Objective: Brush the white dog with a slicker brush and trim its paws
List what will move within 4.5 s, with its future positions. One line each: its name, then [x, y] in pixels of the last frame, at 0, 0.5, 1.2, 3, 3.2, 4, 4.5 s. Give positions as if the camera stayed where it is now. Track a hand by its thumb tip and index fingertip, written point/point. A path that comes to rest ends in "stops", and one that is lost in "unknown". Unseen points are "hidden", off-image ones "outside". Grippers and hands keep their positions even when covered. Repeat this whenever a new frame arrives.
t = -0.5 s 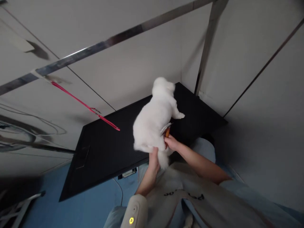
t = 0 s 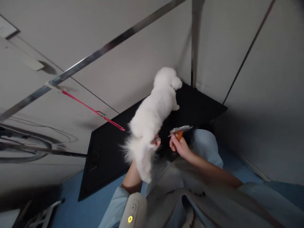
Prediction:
slicker brush with orange handle: [180, 132] [154, 140] [155, 144] [154, 140] [154, 139] [151, 134] [151, 146]
right hand: [172, 136]/[169, 144] [153, 143]/[154, 145] [155, 143]/[156, 146] [158, 143]/[160, 147] unknown

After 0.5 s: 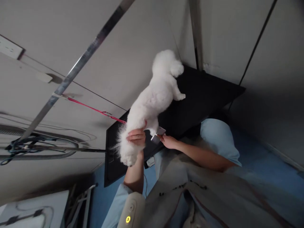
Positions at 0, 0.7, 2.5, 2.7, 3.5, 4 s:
slicker brush with orange handle: [159, 135] [161, 139] [160, 135] [159, 134] [156, 129] [156, 141]
left hand: [138, 128]/[149, 122] [135, 133]/[139, 125] [134, 137]/[140, 134] [134, 139]/[140, 134] [134, 139]/[141, 135] [131, 135]/[131, 135]
right hand: [159, 137]/[160, 139] [161, 138]/[162, 141] [163, 138]/[166, 141] unknown

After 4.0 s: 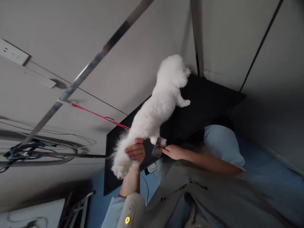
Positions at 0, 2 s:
slicker brush with orange handle: [160, 147] [151, 138]
left hand: [135, 141]/[135, 141] [128, 140]/[130, 139]
right hand: [160, 146]/[163, 150] [154, 142]/[156, 142]

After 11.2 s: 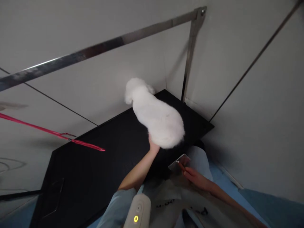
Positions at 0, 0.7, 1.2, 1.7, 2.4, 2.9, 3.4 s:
white fluffy dog: [157, 117] [163, 112] [166, 112] [170, 116] [161, 117] [154, 120] [156, 117]
slicker brush with orange handle: [180, 164] [172, 126] [164, 137] [171, 146] [160, 139] [166, 132] [154, 176]
left hand: [161, 135]/[157, 130] [142, 111]/[146, 112] [152, 126]/[161, 128] [154, 130]/[155, 137] [143, 135]/[142, 147] [136, 143]/[136, 158] [147, 140]/[156, 142]
right hand: [182, 173]/[185, 178] [171, 130]/[169, 131] [164, 142]/[163, 148] [170, 149]/[168, 150] [166, 144]/[166, 145] [168, 140]/[169, 143] [160, 182]/[163, 189]

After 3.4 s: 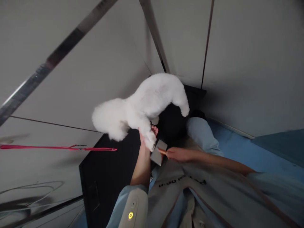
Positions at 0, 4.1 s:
white fluffy dog: [145, 103] [183, 95]
left hand: [145, 126]/[154, 125] [163, 121]/[164, 117]
right hand: [166, 155]/[169, 159] [198, 118]/[198, 118]

